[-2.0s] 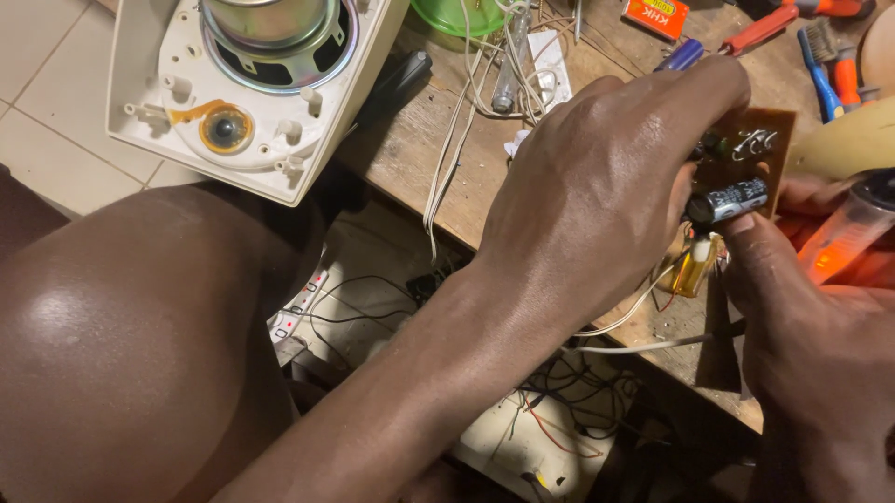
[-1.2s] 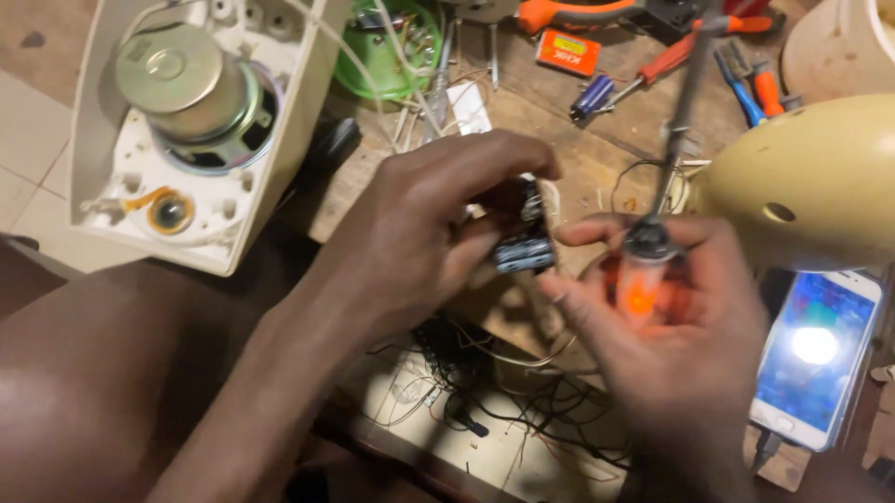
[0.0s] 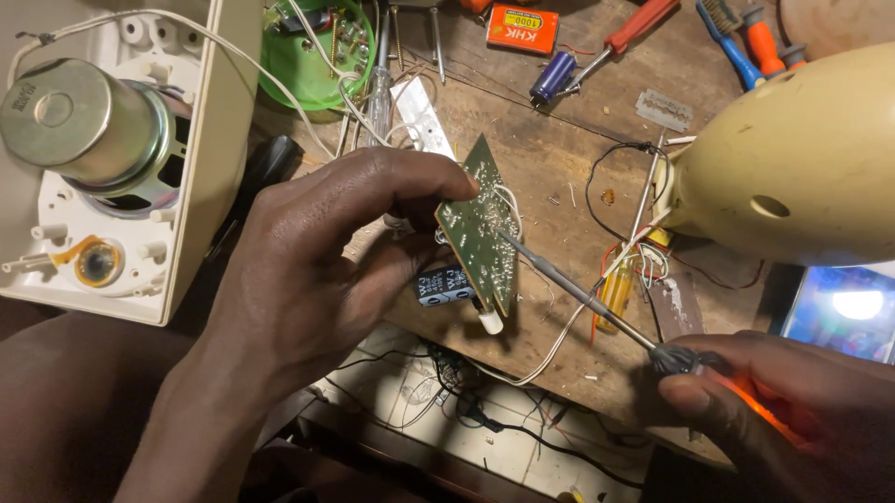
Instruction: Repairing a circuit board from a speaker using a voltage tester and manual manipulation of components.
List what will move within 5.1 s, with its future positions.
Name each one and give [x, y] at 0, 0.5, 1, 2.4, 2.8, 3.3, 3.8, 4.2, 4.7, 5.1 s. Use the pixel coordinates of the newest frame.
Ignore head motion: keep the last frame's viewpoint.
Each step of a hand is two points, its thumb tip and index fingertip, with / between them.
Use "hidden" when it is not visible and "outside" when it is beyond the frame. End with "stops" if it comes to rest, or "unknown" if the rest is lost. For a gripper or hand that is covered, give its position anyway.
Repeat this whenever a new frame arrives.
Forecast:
green circuit board: [480, 232] [478, 231] [482, 235] [493, 243] [493, 246] [496, 240] [492, 239] [495, 245] stops
soldering iron with glowing orange handle: [673, 359] [655, 350] [667, 344] [695, 327] [697, 327] [696, 327] [648, 288] [581, 186] [570, 191] [556, 180]
left hand: [410, 242]/[461, 197] [423, 239]/[460, 196] [418, 243]/[468, 200] [411, 254]/[491, 188] [406, 257]/[491, 194] [428, 251]/[490, 192] [425, 243]/[483, 197] [425, 253]/[490, 192] [414, 251]/[480, 192] [456, 249]/[487, 191]
right hand: [670, 387]/[647, 384] [653, 372]/[639, 380] [667, 370]/[653, 391] [697, 354]/[701, 376] [699, 361]/[706, 355] [697, 359]/[709, 357] [631, 319]/[623, 303] [512, 250]/[541, 210] [499, 241]/[535, 206] [508, 244]/[530, 197]

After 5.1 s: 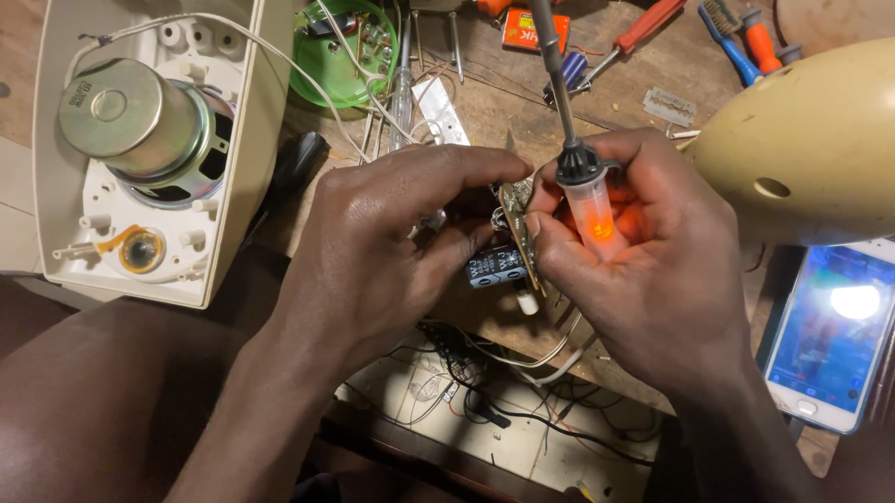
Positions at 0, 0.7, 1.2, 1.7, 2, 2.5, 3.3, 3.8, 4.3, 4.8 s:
green circuit board: [516, 224] [513, 217] [513, 212] [513, 215] [515, 215] [518, 217] [517, 215] [528, 218] [533, 220] [535, 224]
soldering iron with glowing orange handle: [578, 163] [647, 252] [679, 324] [669, 319] stops
left hand: [487, 228]/[519, 172] [485, 222]/[513, 163] [477, 217]/[508, 159] [477, 219]/[510, 166] [477, 219]/[514, 167] [478, 220]/[512, 167] [487, 226]/[514, 136] [500, 227]/[528, 152] [500, 217]/[531, 158] [506, 229]/[544, 166]
right hand: [533, 223]/[554, 180] [647, 273]/[631, 283] [692, 341]/[673, 342] [681, 324]/[712, 384] [681, 325]/[685, 378] [683, 327]/[650, 363] [683, 324]/[642, 359] [685, 325]/[654, 367] [693, 325]/[667, 370] [687, 333]/[657, 371]

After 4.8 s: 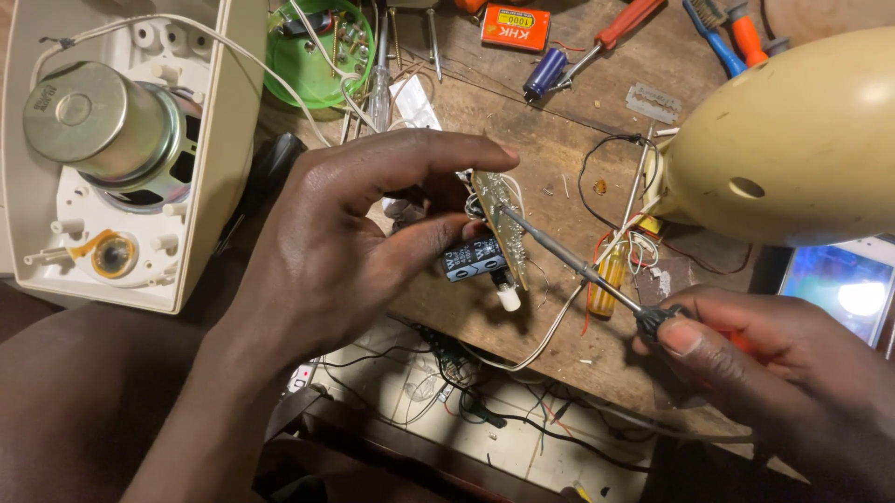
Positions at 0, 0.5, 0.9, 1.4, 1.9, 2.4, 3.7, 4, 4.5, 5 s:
green circuit board: [499, 221] [495, 216] [501, 230] [493, 216] [509, 200] [500, 201] [501, 199] [488, 180] [469, 176] [445, 155]
soldering iron with glowing orange handle: [653, 321] [651, 322] [665, 321] [640, 220] [606, 152] [578, 152] [576, 150] [583, 149] [592, 171] [587, 189]
left hand: [472, 226]/[506, 160] [460, 220]/[497, 151] [484, 234]/[505, 169] [478, 222]/[434, 20] [465, 212]/[465, 122] [465, 226]/[444, 104] [504, 261]/[468, 189] [474, 241]/[445, 139] [420, 190]/[406, 112] [351, 163]/[357, 90]
right hand: [670, 331]/[641, 371] [662, 334]/[640, 374] [685, 325]/[647, 362] [611, 255]/[630, 303] [526, 217]/[545, 184] [515, 212]/[543, 183] [529, 201]/[536, 173] [506, 193]/[527, 171] [510, 207]/[542, 197] [517, 228]/[526, 225]

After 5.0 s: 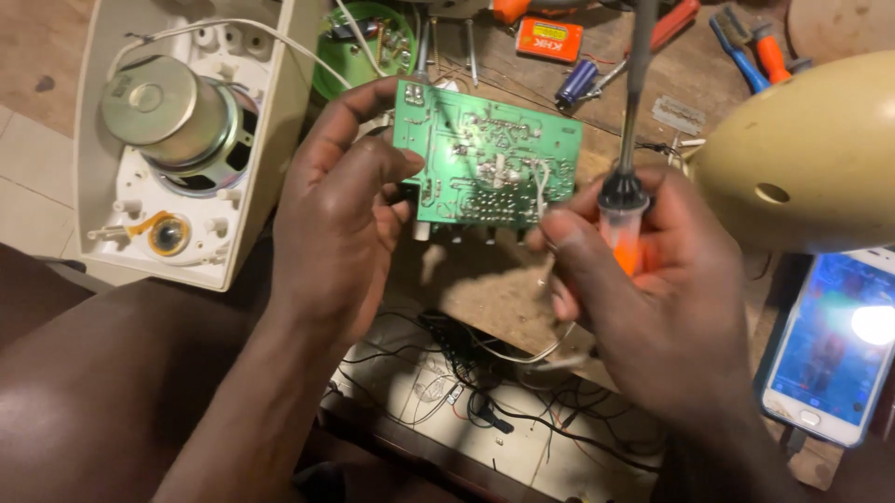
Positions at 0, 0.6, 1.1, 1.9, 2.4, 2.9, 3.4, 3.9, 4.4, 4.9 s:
green circuit board: [488, 156] [488, 148] [482, 167] [475, 175] [468, 178] [463, 162] stops
soldering iron with glowing orange handle: [622, 191] [635, 298] [626, 298] [633, 297] [623, 300] [590, 299] [593, 300] [593, 299] [596, 298] [605, 294]
left hand: [405, 160]/[410, 94] [399, 146]/[420, 76] [418, 164]/[451, 101] [419, 171]/[460, 101] [415, 169]/[457, 104] [411, 158]/[433, 91] [407, 150]/[432, 90] [411, 156]/[431, 90] [409, 153]/[430, 95] [411, 154]/[431, 87]
right hand: [555, 226]/[562, 224] [636, 320]/[633, 352] [635, 313]/[631, 356] [642, 313]/[628, 329] [625, 317]/[623, 334] [578, 313]/[598, 291] [590, 323]/[601, 318] [584, 319]/[599, 306] [587, 305]/[605, 285] [592, 310]/[605, 308]

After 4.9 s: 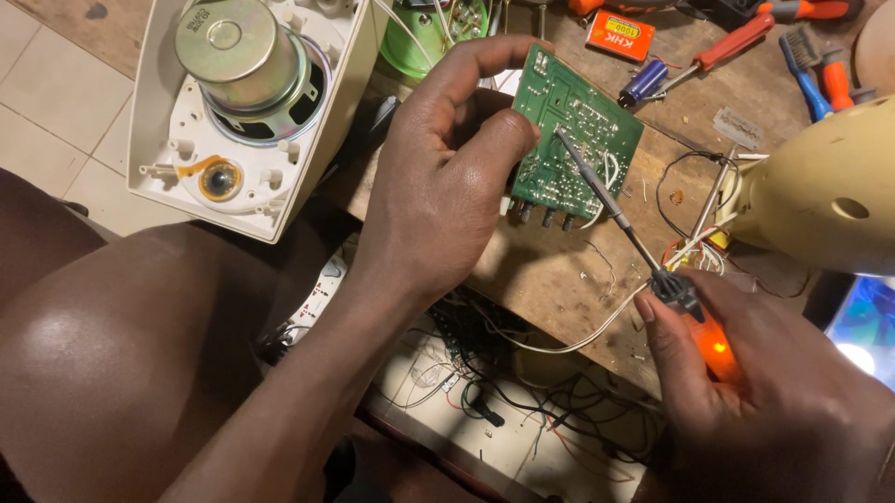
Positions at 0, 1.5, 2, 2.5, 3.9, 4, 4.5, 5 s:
left hand: [522, 121]/[548, 57] [526, 130]/[559, 69] [525, 140]/[567, 69] [531, 143]/[571, 77] stops
right hand: [658, 303]/[666, 303] [660, 296]/[677, 279] [661, 305]/[671, 289] [666, 305]/[670, 282] [661, 303]/[668, 285] stops

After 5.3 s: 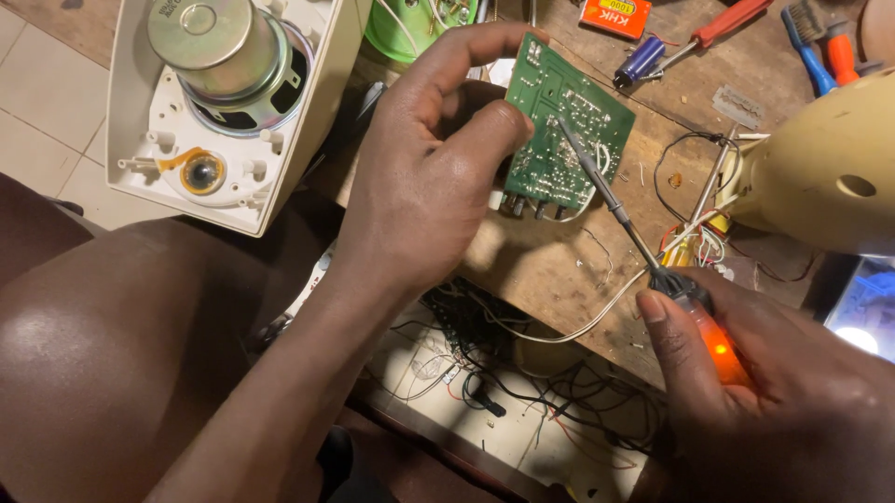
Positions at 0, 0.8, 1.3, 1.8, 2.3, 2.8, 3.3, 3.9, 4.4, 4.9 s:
left hand: [518, 117]/[549, 47] [518, 118]/[553, 48] [517, 120]/[552, 50] [518, 120]/[551, 52] [519, 117]/[551, 52] [523, 123]/[554, 52] [517, 124]/[560, 57] [517, 121]/[559, 54] [519, 122]/[564, 53] [526, 128]/[568, 64]
right hand: [660, 293]/[672, 276] [659, 292]/[667, 280] [661, 292]/[662, 296] [661, 295]/[658, 290] [664, 294]/[667, 278] [664, 291]/[662, 283] [663, 293]/[672, 278] [665, 292]/[663, 277] [669, 293]/[665, 281] [661, 300]/[657, 291]

